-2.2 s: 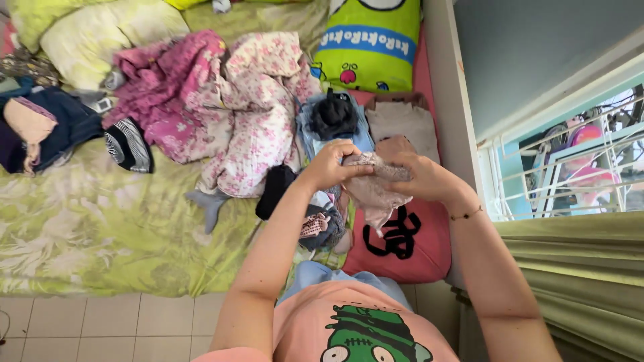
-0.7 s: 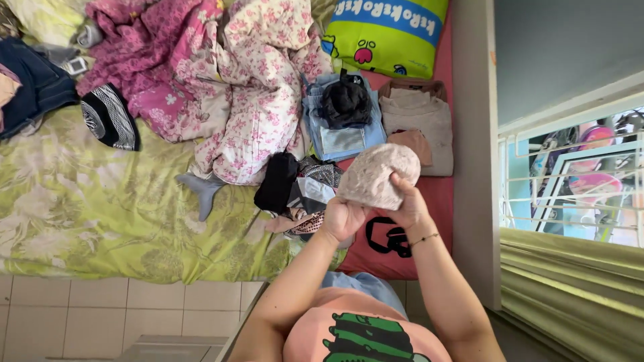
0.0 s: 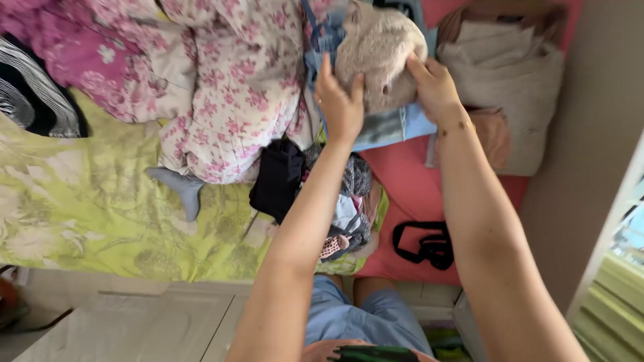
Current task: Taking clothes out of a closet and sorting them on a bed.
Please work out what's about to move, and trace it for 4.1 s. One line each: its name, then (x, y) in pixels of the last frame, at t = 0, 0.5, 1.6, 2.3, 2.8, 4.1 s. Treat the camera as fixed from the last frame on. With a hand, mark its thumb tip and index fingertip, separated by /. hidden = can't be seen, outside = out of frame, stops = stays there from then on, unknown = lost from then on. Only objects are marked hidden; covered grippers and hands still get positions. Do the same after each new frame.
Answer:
beige lace bra: (380, 55) (372, 85) stops
grey striped underwear: (345, 211) (345, 211) (354, 286) (405, 242) (419, 222) (402, 178)
left hand: (362, 74)/(338, 52) (322, 128)/(308, 110) (307, 301)/(329, 275) (354, 249)/(332, 208) (380, 237)/(379, 215) (374, 164)/(363, 166)
right hand: (410, 56)/(406, 56) (377, 134)/(395, 127) (420, 309)/(404, 254) (456, 255)/(471, 220) (461, 247)/(472, 216) (426, 180)/(439, 180)

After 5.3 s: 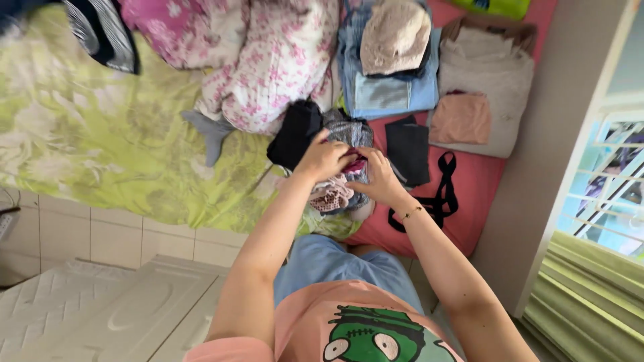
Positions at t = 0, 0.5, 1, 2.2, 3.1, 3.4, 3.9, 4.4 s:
maroon satin underwear: (354, 163) (343, 158) (360, 140) (356, 157) (376, 100) (351, 131) (343, 147) (346, 150)
left hand: (349, 160)/(346, 154) (346, 163)/(353, 149) (313, 112)/(322, 102) (352, 127)/(351, 125) (295, 103)/(300, 101) (296, 158)/(286, 151) (333, 187)/(337, 170) (335, 168)/(337, 162)
right hand: (357, 171)/(366, 149) (405, 146)/(408, 141) (400, 149)/(399, 141) (372, 180)/(373, 180) (459, 106)/(472, 100) (403, 175)/(405, 169) (354, 179)/(358, 167) (348, 170)/(344, 151)

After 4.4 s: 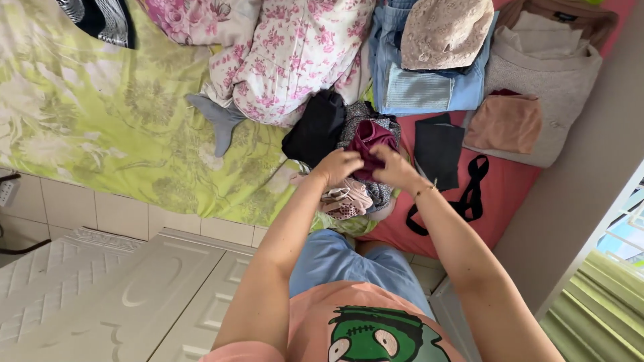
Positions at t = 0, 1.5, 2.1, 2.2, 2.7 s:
maroon satin underwear: (371, 146) (506, 114) stops
pale pink dotted underwear: (345, 198) (345, 198) (346, 190) (356, 191) (365, 193)
left hand: (360, 168)/(361, 160) (412, 172)/(412, 166) (344, 197)/(336, 188) (349, 189)/(341, 180) (350, 198)/(339, 174)
right hand: (374, 173)/(371, 151) (458, 147)/(465, 118) (365, 188)/(365, 181) (375, 176)/(374, 173) (379, 171)/(382, 172)

